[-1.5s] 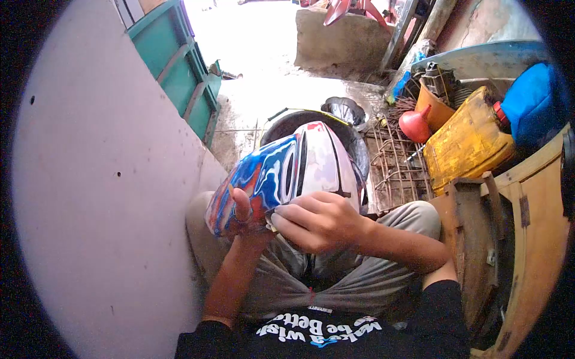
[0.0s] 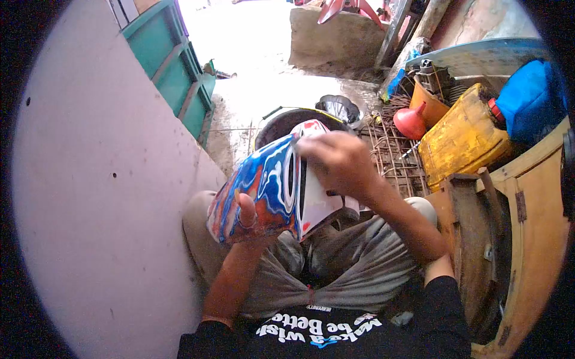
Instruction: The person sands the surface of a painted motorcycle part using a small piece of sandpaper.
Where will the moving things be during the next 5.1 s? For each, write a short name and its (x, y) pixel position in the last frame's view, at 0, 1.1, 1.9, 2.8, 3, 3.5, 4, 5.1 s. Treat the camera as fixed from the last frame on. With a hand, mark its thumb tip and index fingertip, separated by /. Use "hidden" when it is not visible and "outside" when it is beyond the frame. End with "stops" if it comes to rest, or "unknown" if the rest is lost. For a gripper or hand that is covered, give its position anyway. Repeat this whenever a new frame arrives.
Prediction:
small gray piece of sandpaper: (297, 144) (265, 211) (291, 160) (301, 138) (271, 214) (300, 150) (267, 216) (298, 140)
left hand: (227, 201)/(284, 159) (242, 202)/(282, 166) (236, 199)/(283, 169) (226, 195)/(279, 160) (233, 190)/(279, 163) (234, 194)/(277, 161) (230, 187)/(278, 164) (235, 188)/(284, 159)
right hand: (307, 161)/(301, 153) (285, 217)/(269, 213) (305, 172)/(296, 163) (313, 157)/(304, 148) (289, 212)/(281, 207) (312, 164)/(306, 156) (290, 211)/(276, 206) (311, 156)/(307, 147)

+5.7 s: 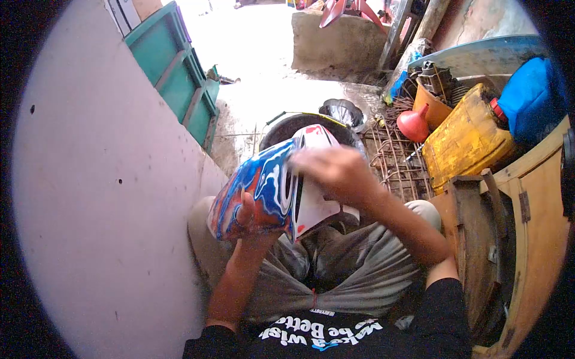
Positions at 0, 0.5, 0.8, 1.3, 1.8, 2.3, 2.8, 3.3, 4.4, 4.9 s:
small gray piece of sandpaper: (292, 164) (264, 230) (272, 212) (291, 175) (277, 204) (298, 161) (269, 227) (301, 146) (283, 193) (281, 194)
right hand: (308, 173)/(296, 162) (286, 231)/(274, 226) (293, 211)/(283, 206) (303, 188)/(296, 179) (293, 207)/(285, 199) (310, 173)/(305, 167) (290, 225)/(279, 222) (314, 161)/(310, 152) (298, 198)/(290, 190) (298, 198)/(287, 192)

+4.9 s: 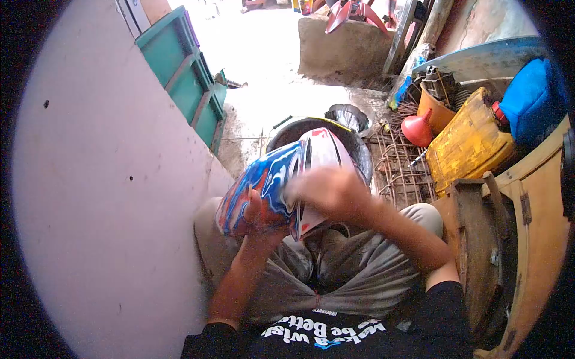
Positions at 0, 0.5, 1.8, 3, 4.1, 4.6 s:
small gray piece of sandpaper: (287, 195) (290, 187) (312, 148) (274, 219) (298, 175) (293, 184)
left hand: (243, 182)/(287, 168) (245, 193)/(286, 167) (251, 193)/(294, 170) (246, 193)/(288, 170) (242, 191)/(285, 167) (235, 196)/(287, 165)
right hand: (303, 199)/(293, 193) (306, 192)/(296, 186) (320, 162)/(315, 155) (298, 218)/(289, 214) (310, 184)/(309, 178) (309, 190)/(304, 183)

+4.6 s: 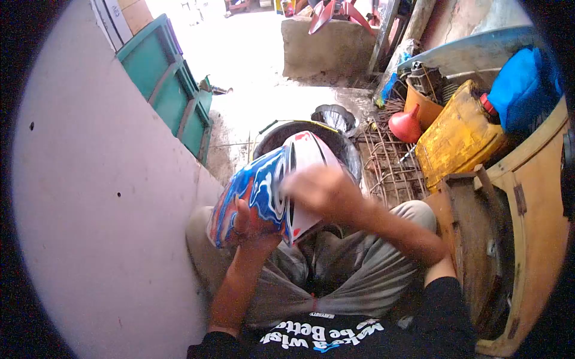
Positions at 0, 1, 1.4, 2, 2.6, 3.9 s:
small gray piece of sandpaper: (280, 190) (297, 161) (284, 182) (297, 152) (283, 171) (263, 211)
left hand: (222, 206)/(273, 171) (229, 201)/(271, 171) (235, 197)/(274, 169) (231, 201)/(272, 171) stops
right hand: (297, 195)/(291, 189) (308, 173)/(301, 164) (296, 196)/(290, 192) (309, 171)/(305, 162) (297, 186)/(290, 174) (287, 210)/(277, 202)

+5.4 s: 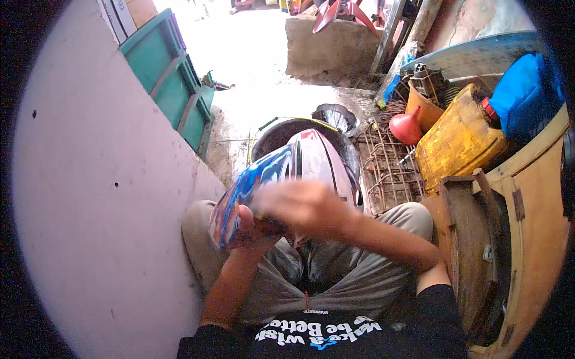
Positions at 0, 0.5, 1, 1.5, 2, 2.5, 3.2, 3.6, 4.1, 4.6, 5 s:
blue, orange and white painted motorcycle part: (277, 177) (275, 194) (272, 180) (267, 190) (267, 191) (268, 193) (268, 184) (267, 186) (265, 188) (269, 186) (272, 185)
small gray piece of sandpaper: (253, 205) (275, 151) (249, 202) (286, 155) (276, 173) (274, 179) (263, 203) (269, 189) (274, 185) (279, 179) (288, 150)
left hand: (231, 208)/(279, 184) (232, 208)/(278, 173) (239, 213)/(272, 180) (222, 202)/(272, 168) (231, 204)/(267, 165) stops
right hand: (275, 208)/(263, 201) (292, 161)/(282, 153) (272, 209)/(256, 201) (300, 167)/(295, 159) (287, 180)/(283, 171) (287, 190)/(281, 180) (284, 211)/(273, 202) (291, 196)/(274, 186) (291, 191)/(281, 183) (293, 188)/(282, 179) (303, 166)/(292, 158)

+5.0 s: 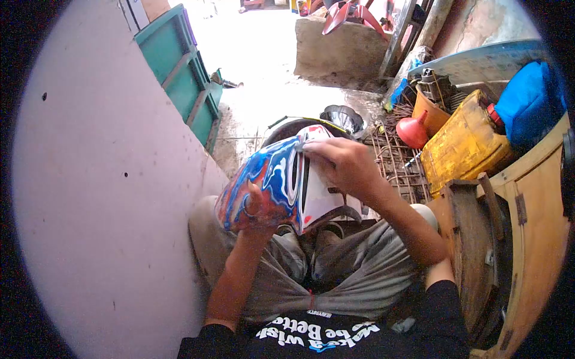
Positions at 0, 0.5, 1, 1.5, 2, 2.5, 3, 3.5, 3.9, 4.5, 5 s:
small gray piece of sandpaper: (301, 147) (265, 229) (303, 151) (269, 223) (304, 157) (270, 210) (307, 142) (275, 210) (276, 212) (281, 209) (294, 180)
left hand: (245, 186)/(279, 158) (245, 184)/(275, 155) (241, 186)/(280, 161) (242, 187)/(273, 160) (243, 186)/(279, 160) (250, 193)/(285, 161) (244, 208)/(295, 164) (246, 197)/(284, 168) (238, 186)/(280, 161) (240, 183)/(278, 156) (237, 182)/(280, 161)
right hand: (315, 163)/(304, 156) (286, 232)/(276, 229) (312, 165)/(307, 158) (290, 230)/(282, 225) (314, 170)/(307, 164) (292, 212)/(282, 207) (318, 152)/(311, 143) (295, 208)/(283, 206) (294, 212)/(287, 205) (295, 210)/(296, 204) (306, 186)/(305, 179)

